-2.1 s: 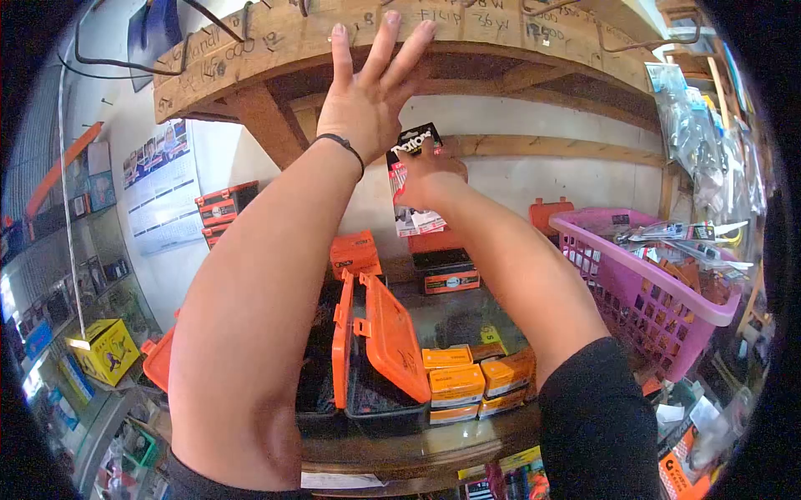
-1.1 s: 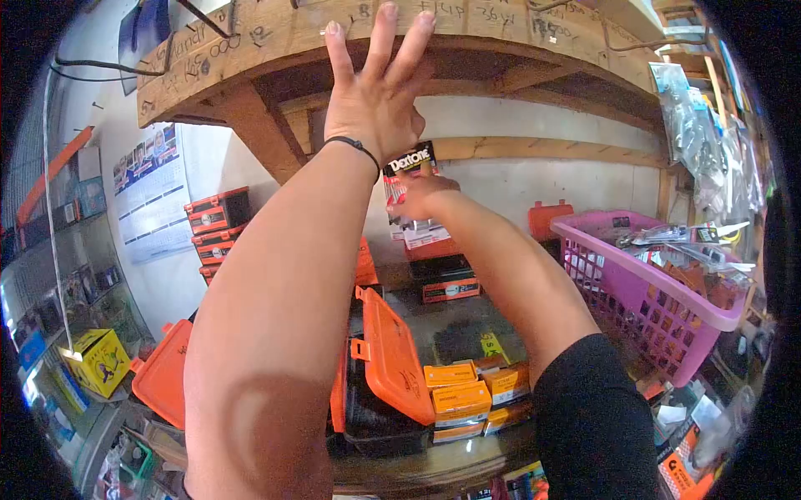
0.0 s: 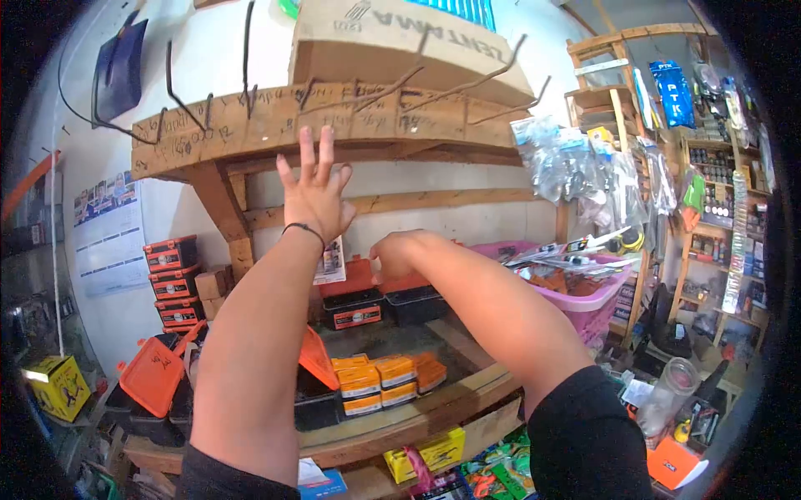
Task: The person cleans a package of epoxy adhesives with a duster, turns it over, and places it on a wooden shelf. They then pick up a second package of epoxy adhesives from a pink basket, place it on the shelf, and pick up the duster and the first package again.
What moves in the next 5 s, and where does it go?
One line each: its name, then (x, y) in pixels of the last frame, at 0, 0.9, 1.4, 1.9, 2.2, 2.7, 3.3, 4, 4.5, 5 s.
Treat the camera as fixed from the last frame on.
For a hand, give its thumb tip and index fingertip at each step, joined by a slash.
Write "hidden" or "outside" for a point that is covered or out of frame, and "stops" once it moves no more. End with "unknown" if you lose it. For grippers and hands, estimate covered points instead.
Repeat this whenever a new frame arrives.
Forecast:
left hand: (347, 205)/(343, 170) (414, 276)/(437, 216) outside unknown
right hand: (378, 287)/(378, 265) (501, 359)/(483, 330) outside/(551, 486) unknown

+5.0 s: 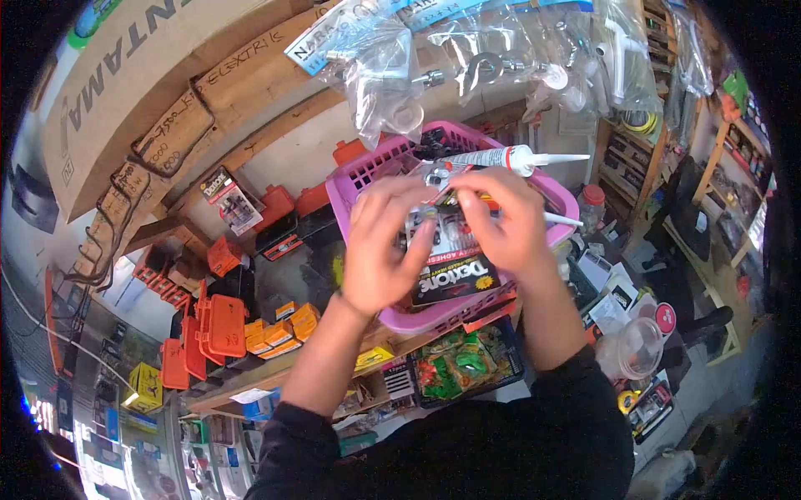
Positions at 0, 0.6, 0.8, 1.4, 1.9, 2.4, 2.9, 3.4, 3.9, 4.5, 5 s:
Dextone epoxy adhesive package: (444, 187) (444, 187) (444, 187) (454, 197) (457, 212) (433, 204) (402, 208) (405, 475) outside outside outside
left hand: (424, 233)/(424, 207) (441, 233)/(441, 200) (440, 231)/(439, 201) (425, 212)/(416, 192) (406, 206)/(399, 201) (374, 198)/(368, 190) (336, 223)/(325, 216) (347, 495)/(376, 470) outside outside outside
right hand: (463, 204)/(462, 194) (446, 219)/(447, 201) (448, 216)/(449, 201) (485, 188)/(492, 193) (505, 191)/(506, 197) (502, 189)/(506, 203) (479, 190)/(489, 197) (436, 481)/(452, 468) outside (436, 450)/(439, 454) (318, 370)/(324, 376)

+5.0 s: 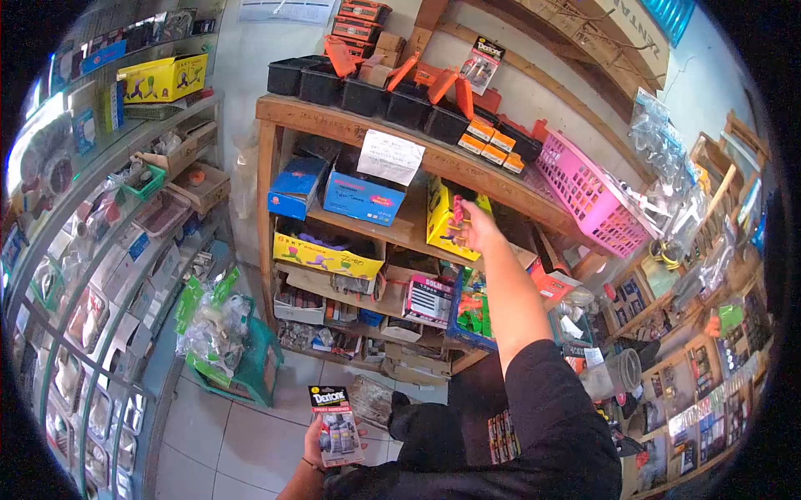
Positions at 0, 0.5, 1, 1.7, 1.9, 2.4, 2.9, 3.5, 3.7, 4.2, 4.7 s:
Dextone epoxy adhesive package: (335, 425) (328, 432) (366, 413) (346, 371) (335, 348) (340, 333) (338, 337) (324, 381) (332, 365) (347, 381) (386, 395)
dark feather duster with pink handle: (458, 209) (446, 213) (450, 306) (380, 337) (538, 320) (413, 344) (392, 343) (371, 369) (377, 366) (387, 365) (395, 408)
left hand: (316, 414)/(348, 411) (311, 422)/(341, 418) (351, 400)/(378, 404) (347, 340)/(375, 325) (302, 347)/(355, 322) (299, 326)/(358, 300) (315, 335)/(345, 322) (310, 355)/(338, 347) (324, 370)/(341, 358) (352, 392)/(363, 376) (375, 403)/(405, 364)
right hand: (467, 199)/(454, 212) (443, 205)/(439, 215) (478, 402)/(469, 400) (398, 432)/(403, 439) (491, 412)/(481, 433) (422, 443)/(429, 453) (405, 439)/(422, 456) (400, 446)/(417, 458) (394, 450)/(409, 465) (421, 438)/(429, 463) (441, 461)/(436, 487)

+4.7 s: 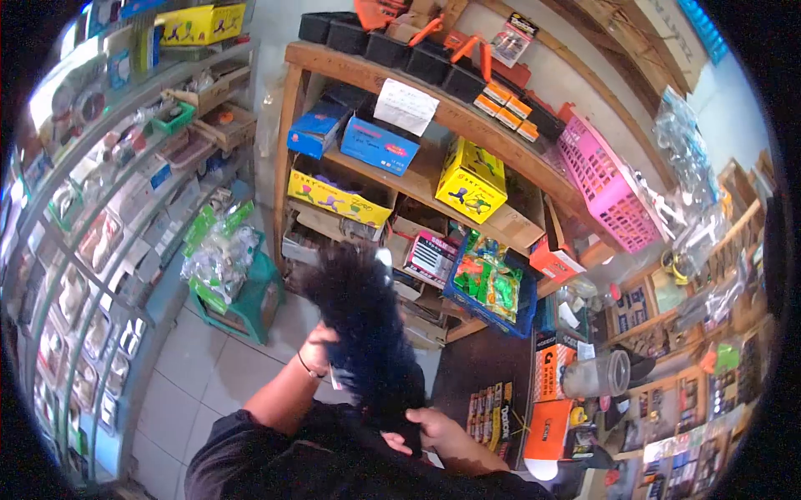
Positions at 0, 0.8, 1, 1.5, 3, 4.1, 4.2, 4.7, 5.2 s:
Dextone epoxy adhesive package: (357, 319) (348, 346) (357, 354) (438, 383) (485, 376) (504, 376) (496, 387) (500, 383) (507, 379)
dark feather duster with pink handle: (367, 340) (377, 356) (390, 360) (440, 374) (465, 383) (523, 376) (502, 386) (501, 378) (487, 396)
left hand: (342, 321)/(383, 295) (329, 332)/(380, 316) (337, 334)/(389, 320) (427, 350)/(463, 342) (479, 358)/(505, 344) (502, 359)/(518, 352) (502, 364)/(517, 355) (502, 363)/(520, 355) (503, 367)/(511, 357)
right hand: (400, 404)/(390, 432) (399, 413)/(393, 433) (415, 410)/(405, 438) (461, 419)/(455, 434) (480, 426)/(466, 411) (520, 415)/(504, 407) (512, 427)/(496, 417) (505, 419)/(486, 414) (505, 432)/(489, 420)

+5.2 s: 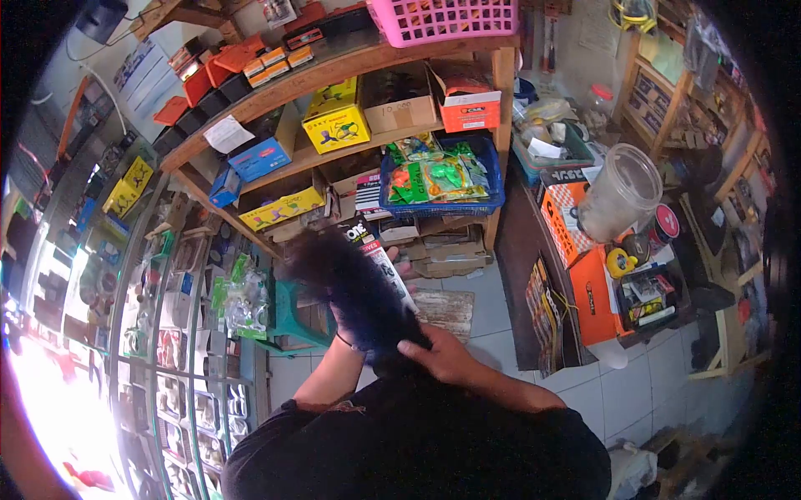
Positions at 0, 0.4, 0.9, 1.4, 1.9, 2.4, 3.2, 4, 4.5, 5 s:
Dextone epoxy adhesive package: (379, 272) (387, 275) (370, 284) (368, 259) (290, 234) (263, 222) (252, 222) (234, 240) (238, 229) (232, 239)
dark feather duster with pink handle: (358, 300) (351, 304) (408, 267) (335, 284) (321, 235) (285, 229) (250, 249) (264, 226) (241, 261) (253, 225)
left hand: (339, 264)/(379, 246) (350, 266)/(395, 249) (337, 263)/(386, 248) (329, 256)/(379, 240) (269, 216)/(306, 204) (249, 210)/(279, 198) (232, 221)/(261, 207) (216, 243)/(241, 219) (215, 234)/(250, 212) (216, 232)/(246, 212)
right hand: (407, 335)/(404, 325) (414, 336)/(414, 328) (427, 319)/(431, 310) (390, 325)/(400, 315) (324, 280)/(333, 274) (289, 262)/(300, 264) (269, 269)/(282, 266) (269, 263)/(275, 261) (265, 274)/(274, 270) (261, 258)/(270, 256)

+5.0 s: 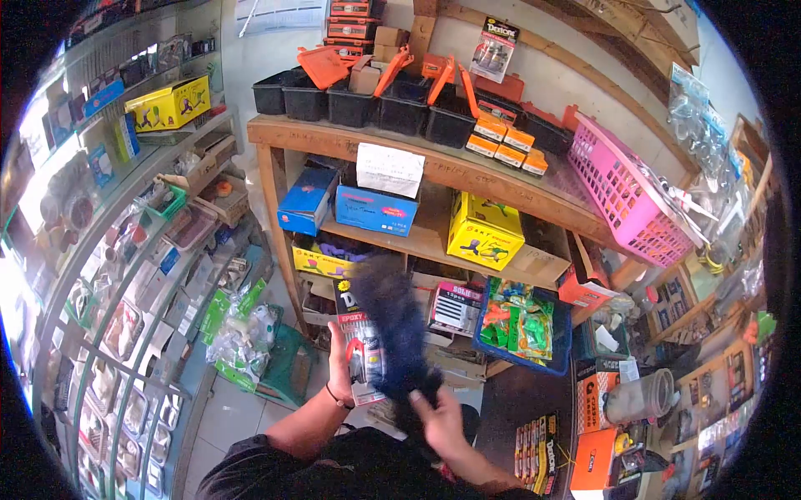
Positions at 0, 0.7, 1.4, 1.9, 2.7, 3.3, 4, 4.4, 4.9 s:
Dextone epoxy adhesive package: (358, 343) (375, 335) (380, 342) (355, 362) (349, 360) (347, 355) (370, 351) (394, 343) (361, 345)
dark feather duster with pink handle: (394, 337) (351, 365) (350, 366) (371, 366) (391, 355) (377, 352) (418, 342) (377, 354) (408, 340)
left hand: (334, 319)/(392, 314) (336, 324)/(387, 314) (337, 335)/(385, 325) (322, 346)/(389, 328) (321, 346)/(383, 337) (315, 339)/(377, 329) (332, 332)/(396, 324) (347, 329)/(397, 323) (329, 326)/(385, 317)
right hand: (409, 397)/(407, 390) (393, 416)/(394, 409) (395, 420)/(395, 413) (399, 427)/(396, 420) (416, 414)/(413, 409) (410, 406)/(406, 402) (420, 399)/(414, 396) (408, 411)/(402, 406) (417, 396)/(410, 391)

